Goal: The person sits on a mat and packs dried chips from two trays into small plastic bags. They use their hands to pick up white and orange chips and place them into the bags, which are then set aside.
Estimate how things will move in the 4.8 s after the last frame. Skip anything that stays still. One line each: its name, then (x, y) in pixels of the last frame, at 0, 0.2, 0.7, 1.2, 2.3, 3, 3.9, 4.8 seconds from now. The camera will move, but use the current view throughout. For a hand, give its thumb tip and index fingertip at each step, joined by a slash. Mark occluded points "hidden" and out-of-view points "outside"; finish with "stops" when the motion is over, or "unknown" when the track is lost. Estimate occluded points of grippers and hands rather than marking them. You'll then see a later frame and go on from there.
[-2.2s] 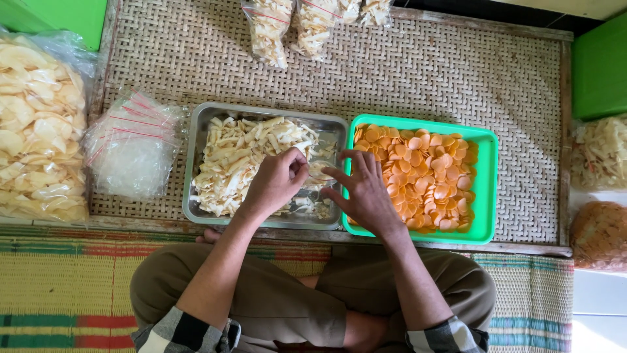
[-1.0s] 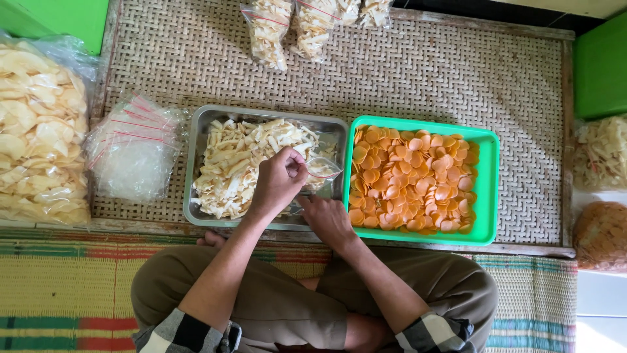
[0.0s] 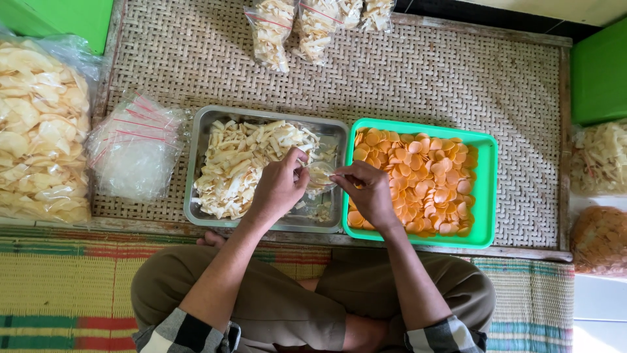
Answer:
right hand: (332, 179)/(333, 174) (331, 176)/(333, 175) (324, 192)/(322, 175) (329, 197)/(319, 178) (307, 213)/(310, 216) (329, 177)/(330, 173) (295, 212)/(297, 206) (289, 214)/(294, 209)

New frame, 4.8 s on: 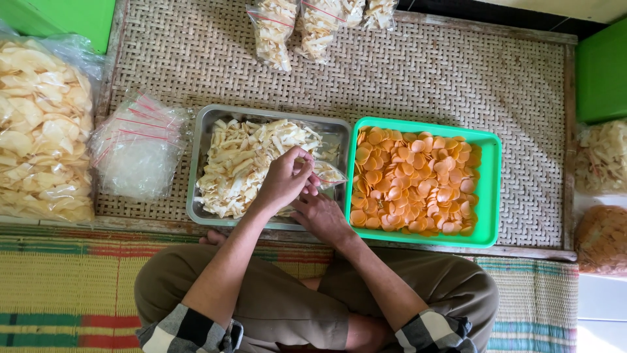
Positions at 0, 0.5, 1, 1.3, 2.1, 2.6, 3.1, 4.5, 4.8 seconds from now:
right hand: (291, 213)/(296, 208) (296, 209)/(302, 208) (322, 210)/(323, 208) (351, 186)/(350, 182) (333, 180)/(334, 176) (333, 202)/(323, 180) (339, 183)/(338, 181) (349, 182)/(347, 171) (309, 210)/(306, 204)

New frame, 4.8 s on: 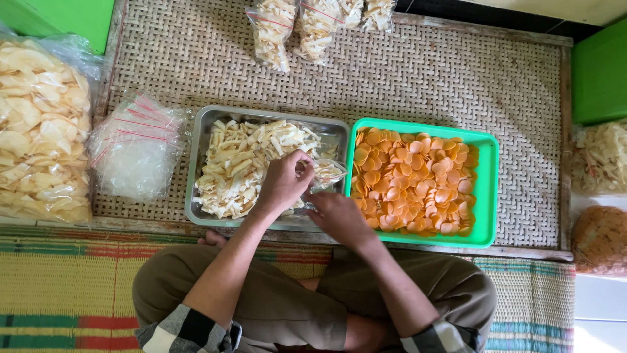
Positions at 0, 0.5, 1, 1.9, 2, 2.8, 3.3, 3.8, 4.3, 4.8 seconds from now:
right hand: (307, 210)/(304, 204) (309, 206)/(309, 208) (339, 204)/(338, 202) (339, 182)/(337, 178) (337, 183)/(337, 180) (341, 181)/(341, 182) (326, 186)/(327, 173) (345, 183)/(343, 186) stops

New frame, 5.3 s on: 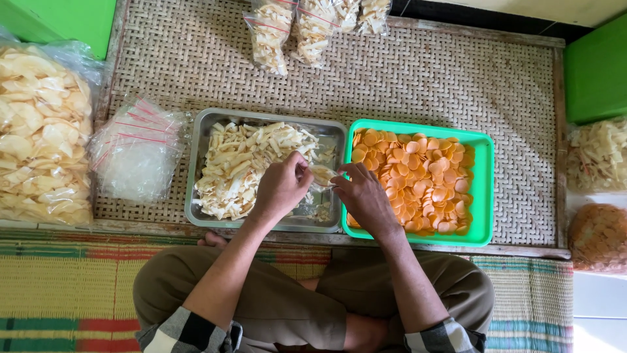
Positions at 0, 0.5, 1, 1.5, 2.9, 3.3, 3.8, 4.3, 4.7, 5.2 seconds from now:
right hand: (336, 191)/(334, 185) (314, 220)/(312, 212) (302, 213)/(301, 212) (304, 208)/(307, 208) (331, 179)/(329, 178) (332, 192)/(320, 177) (325, 195)/(323, 179) (331, 188)/(332, 184) (322, 195)/(321, 181) (330, 188)/(327, 180)

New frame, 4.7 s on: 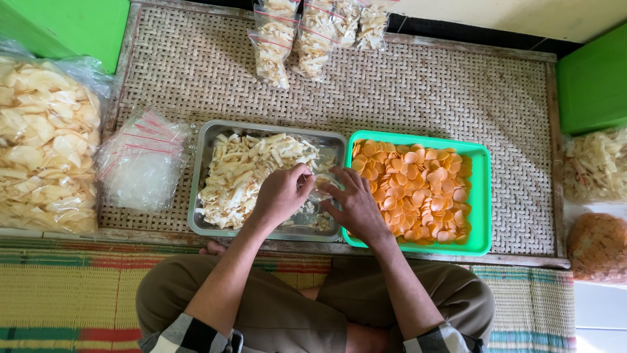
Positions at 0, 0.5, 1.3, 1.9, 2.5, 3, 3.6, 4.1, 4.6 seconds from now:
right hand: (322, 203)/(320, 189) (330, 196)/(327, 188) (332, 190)/(333, 183) (306, 217)/(302, 216) (307, 215)/(308, 219) (338, 193)/(334, 188) (326, 184)/(326, 183) (327, 214)/(319, 187) (316, 208)/(315, 186)

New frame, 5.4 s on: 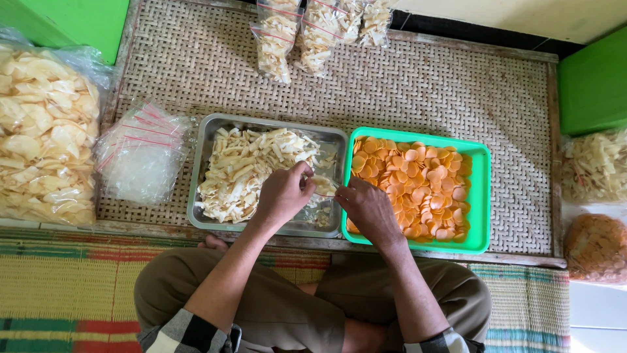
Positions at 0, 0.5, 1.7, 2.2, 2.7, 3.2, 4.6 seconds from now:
right hand: (338, 198)/(341, 198) (340, 197)/(340, 202) (345, 194)/(345, 195) (347, 195)/(344, 190) (306, 222)/(306, 221) (300, 218)/(304, 223) (328, 185)/(327, 182)

